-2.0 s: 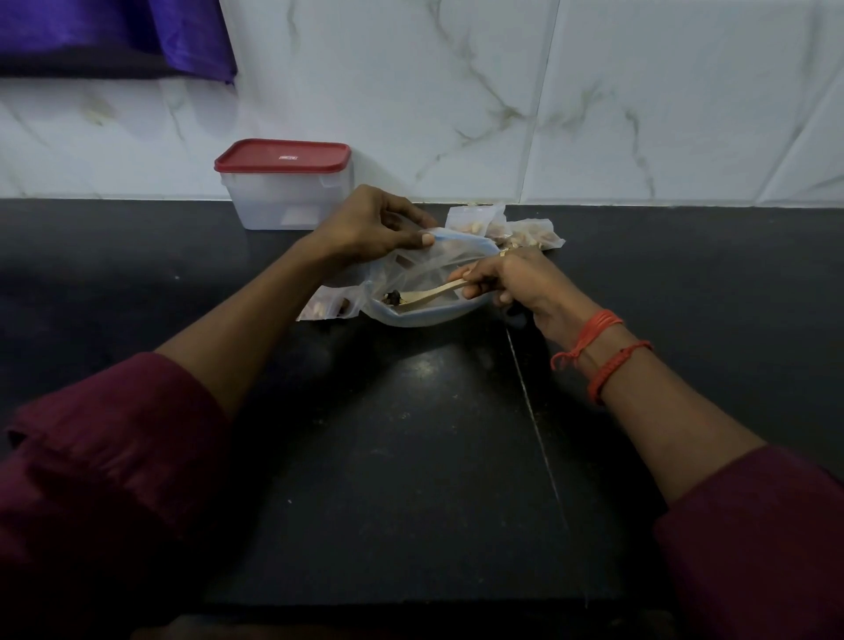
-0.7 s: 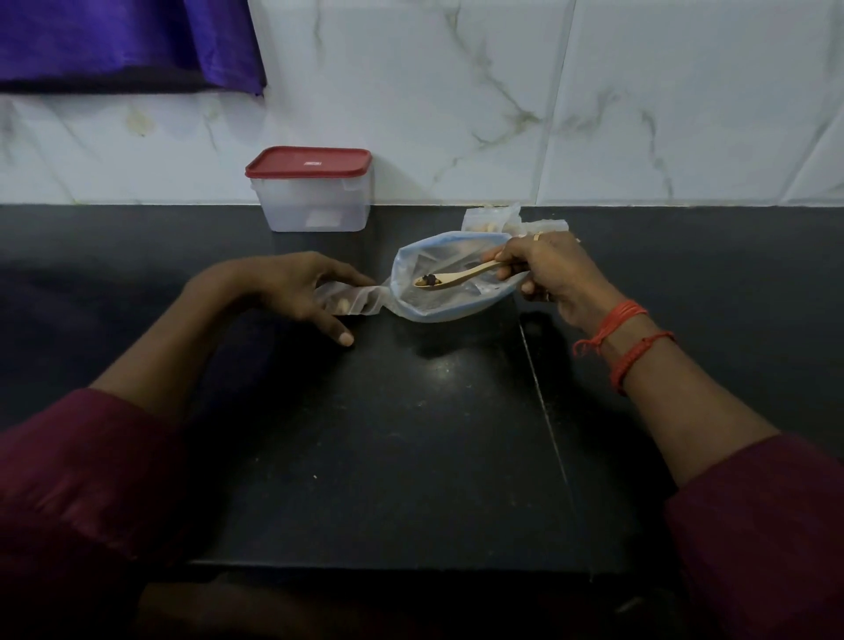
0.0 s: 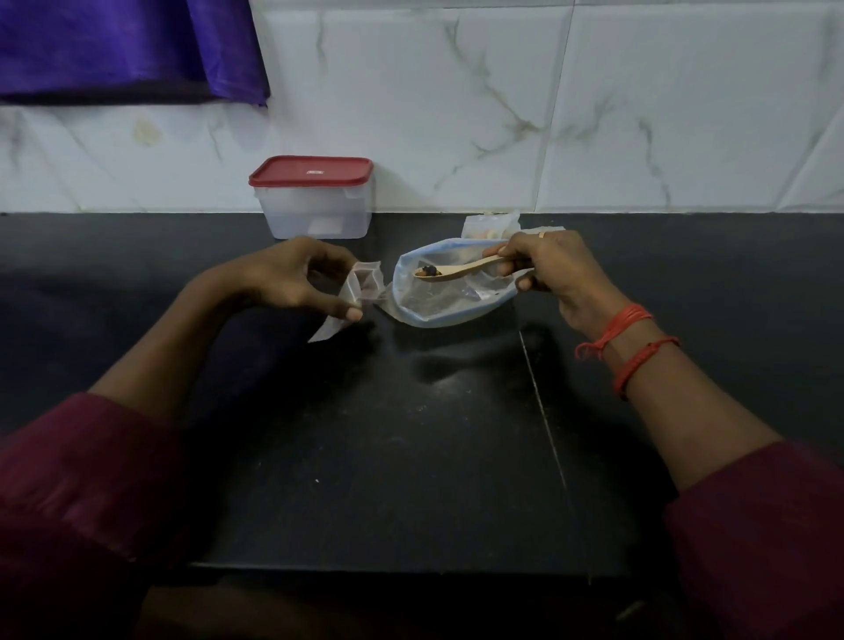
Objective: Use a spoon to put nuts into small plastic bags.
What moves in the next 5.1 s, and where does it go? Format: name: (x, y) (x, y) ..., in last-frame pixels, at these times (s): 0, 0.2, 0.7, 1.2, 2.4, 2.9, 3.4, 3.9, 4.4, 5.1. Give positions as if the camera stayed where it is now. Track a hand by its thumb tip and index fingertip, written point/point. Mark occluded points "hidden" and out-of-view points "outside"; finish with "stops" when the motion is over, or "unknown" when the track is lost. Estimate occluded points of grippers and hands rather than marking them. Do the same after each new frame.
small wooden spoon: (459, 269) (462, 252) (448, 263) (432, 245) (466, 208) (478, 216) (469, 257) (461, 282) (468, 263) (470, 278)
small clear bag of nuts: (351, 297) (373, 296) (381, 306) (368, 293) (372, 289) (369, 282) stops
left hand: (357, 314)/(370, 287) (387, 309)/(392, 279) (402, 311)/(405, 279) (381, 299)/(383, 278) (381, 289)/(391, 265) (377, 275)/(384, 257) stops
right hand: (505, 248)/(488, 254) (512, 235)/(493, 240) (484, 234)/(465, 239) (445, 244)/(452, 166) (502, 202)/(497, 192) (519, 205)/(507, 207) (493, 243)/(480, 241) (484, 264)/(468, 264) (492, 247)/(476, 244) (493, 263)/(478, 257)

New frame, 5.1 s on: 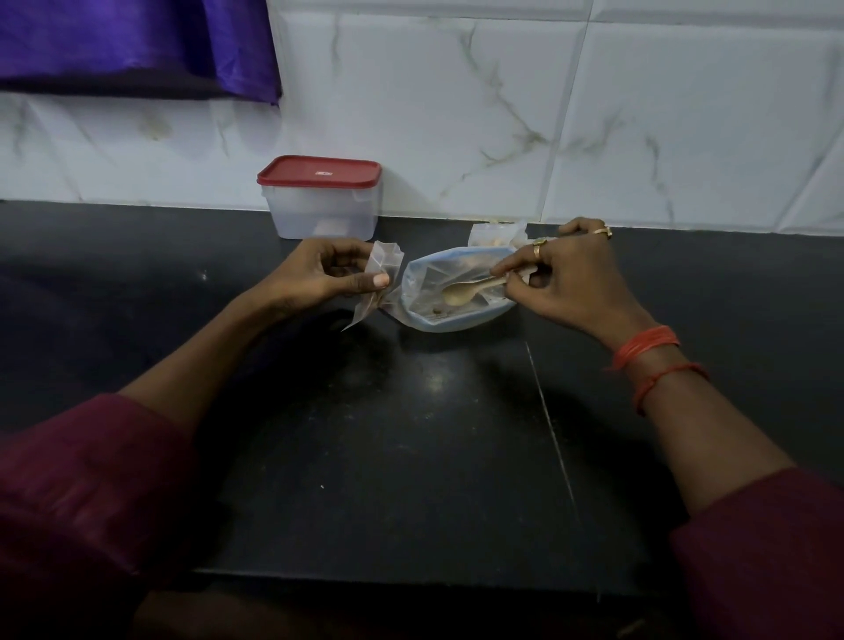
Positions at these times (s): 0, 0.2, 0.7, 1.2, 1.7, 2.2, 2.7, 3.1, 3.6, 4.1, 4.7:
small wooden spoon: (480, 286) (478, 266) (466, 288) (467, 279) (468, 291) (464, 292) (431, 250) (450, 233) (449, 242) (479, 291) (477, 297)
small clear bag of nuts: (376, 284) (376, 283) (375, 287) (375, 288) (377, 292) (378, 293) (381, 299) (379, 294) (378, 294) (382, 292) (411, 298)
left hand: (383, 279)/(392, 258) (383, 278)/(392, 256) (382, 286)/(394, 260) (384, 288)/(395, 261) (386, 290)/(397, 264) (391, 293)/(400, 264) (386, 293)/(397, 268) (390, 286)/(397, 263) (383, 288)/(393, 267) (386, 288)/(398, 258) (434, 297)/(425, 245)
right hand: (504, 272)/(488, 266) (509, 254)/(492, 250) (492, 272)/(475, 270) (502, 261)/(485, 257) (496, 262)/(479, 269) (501, 256)/(485, 267) (465, 255)/(452, 240) (482, 231)/(472, 214) (483, 236)/(472, 222) (499, 259)/(491, 268) (417, 287)/(429, 259)

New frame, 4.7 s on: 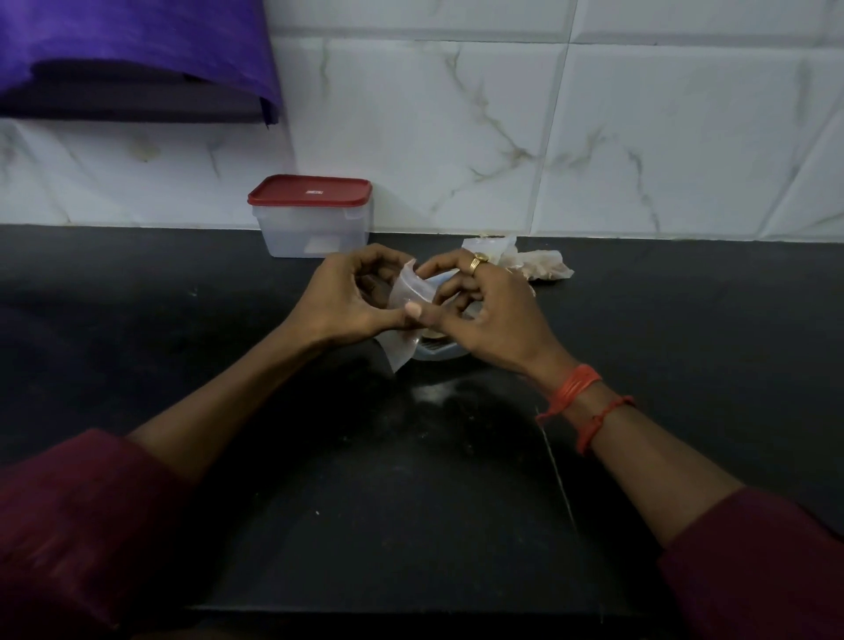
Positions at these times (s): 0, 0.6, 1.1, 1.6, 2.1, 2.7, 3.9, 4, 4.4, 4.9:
small clear bag of nuts: (404, 317) (421, 309) (417, 317) (415, 311) (418, 313) (421, 303) (418, 290) (410, 280) (406, 281) (474, 215)
left hand: (427, 315)/(416, 263) (407, 288)/(411, 267) (415, 280)/(420, 273) (422, 272)/(417, 268) (421, 274)/(423, 271) (403, 261)/(400, 267) (422, 302)/(401, 244) (418, 295)/(397, 244) (372, 236)/(379, 243) (359, 235)/(360, 239)
right hand: (409, 306)/(420, 277) (441, 283)/(443, 266) (433, 287)/(433, 277) (433, 282)/(435, 273) (433, 280)/(432, 275) (448, 276)/(448, 253) (447, 267)/(449, 243) (430, 288)/(440, 255) (426, 303)/(431, 288) (480, 226)/(494, 225)

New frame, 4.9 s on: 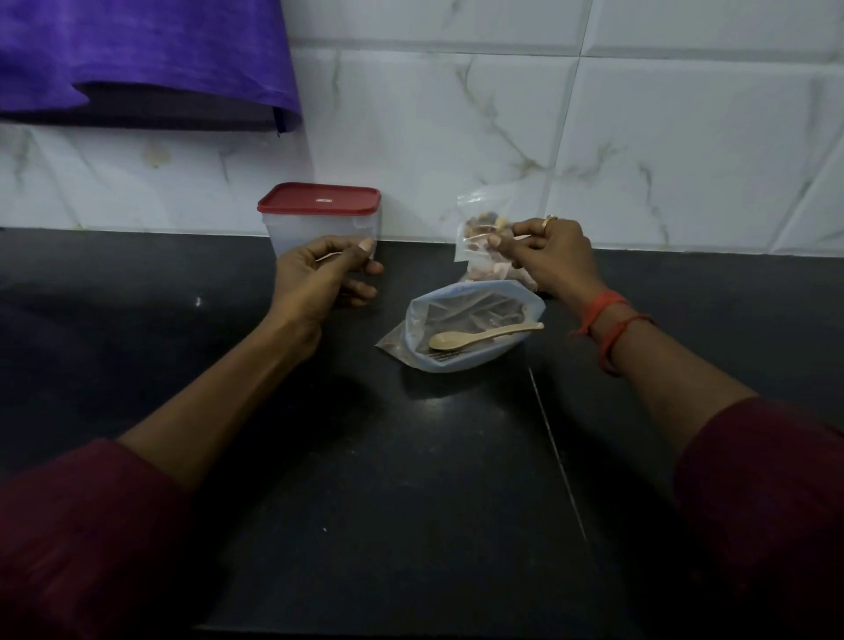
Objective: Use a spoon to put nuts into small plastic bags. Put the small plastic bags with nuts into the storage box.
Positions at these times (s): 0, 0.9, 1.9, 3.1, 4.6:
small wooden spoon: (481, 335) (481, 335) (451, 234) (380, 249) (382, 251)
large zip bag with blue seal: (467, 326) (459, 330) (428, 312) (399, 313) (433, 320)
small clear bag of nuts: (485, 227) (469, 268) stops
left hand: (369, 245)/(370, 249) (420, 299)/(397, 309) (368, 303)/(359, 303) (345, 290)/(339, 294) (366, 307)/(366, 308)
right hand: (490, 237)/(504, 236) (502, 296)/(508, 305) (486, 254)/(491, 253) (386, 255)/(395, 257) (504, 306)/(497, 317)

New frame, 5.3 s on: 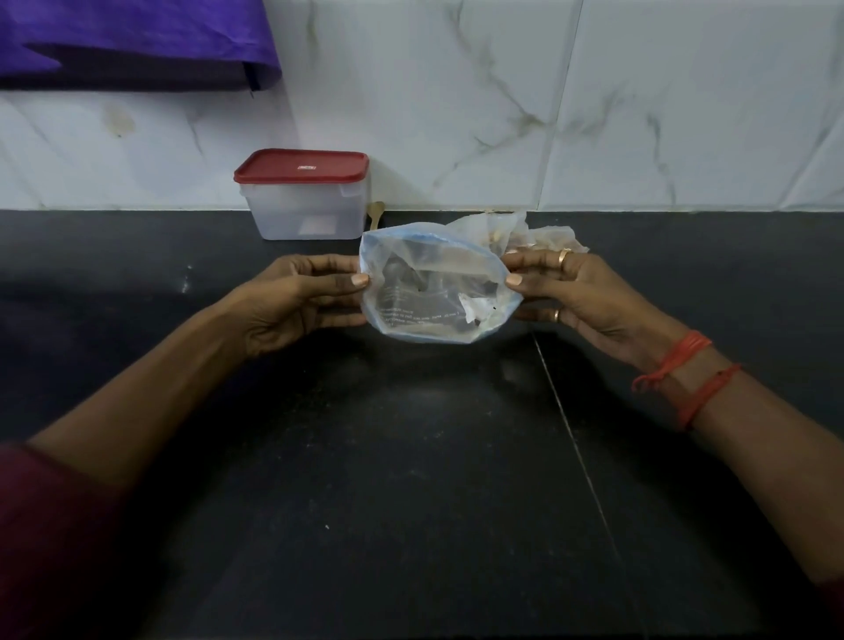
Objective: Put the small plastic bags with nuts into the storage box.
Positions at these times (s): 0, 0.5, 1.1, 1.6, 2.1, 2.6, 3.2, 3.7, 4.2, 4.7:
large zip bag with blue seal: (437, 284) (434, 302) (431, 295) (435, 312) (430, 314) (444, 303) (436, 295) (433, 289) (431, 280) (432, 274)
left hand: (370, 287)/(373, 277) (369, 298)/(365, 287) (356, 283)/(355, 269) (380, 292)/(373, 301) (374, 296)/(359, 299) (360, 319)/(377, 293) (378, 289)/(382, 281) (359, 279)/(354, 272) (359, 267)/(355, 271) (371, 281)/(364, 264)
right hand: (507, 286)/(500, 268) (502, 288)/(506, 286) (513, 287)/(511, 275) (503, 312)/(488, 287) (497, 313)/(497, 304) (512, 267)/(515, 288) (516, 269)/(500, 274) (520, 280)/(528, 270) (514, 275)/(512, 260) (509, 278)/(511, 266)

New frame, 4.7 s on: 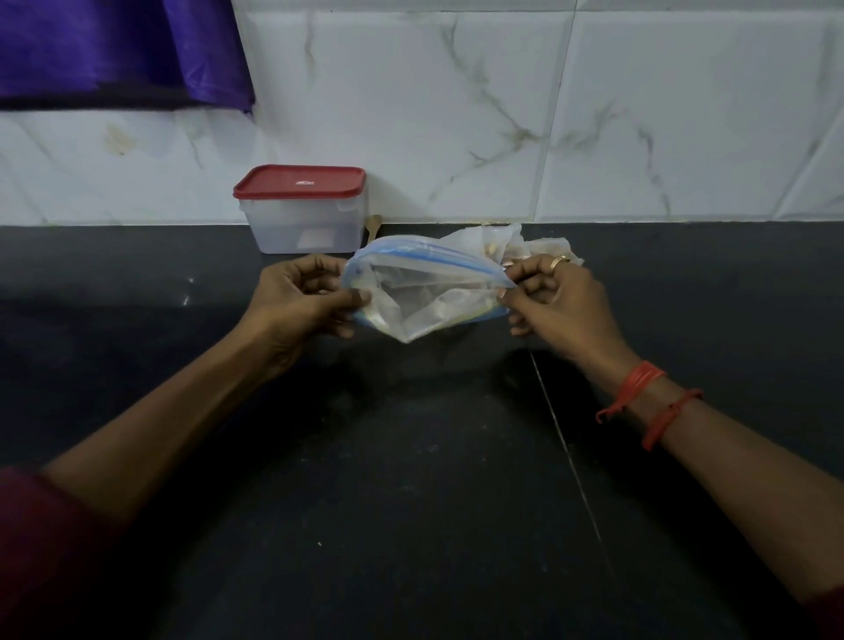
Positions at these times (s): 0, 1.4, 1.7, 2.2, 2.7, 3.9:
left hand: (365, 295)/(359, 279) (352, 276)/(363, 279) (344, 283)/(337, 282) (348, 277)/(342, 268) (377, 321)/(382, 297) (385, 295)/(357, 307)
right hand: (503, 291)/(504, 279) (531, 262)/(516, 260) (499, 291)/(508, 283) (507, 281)/(515, 276) (471, 292)/(464, 265) (477, 294)/(521, 287)

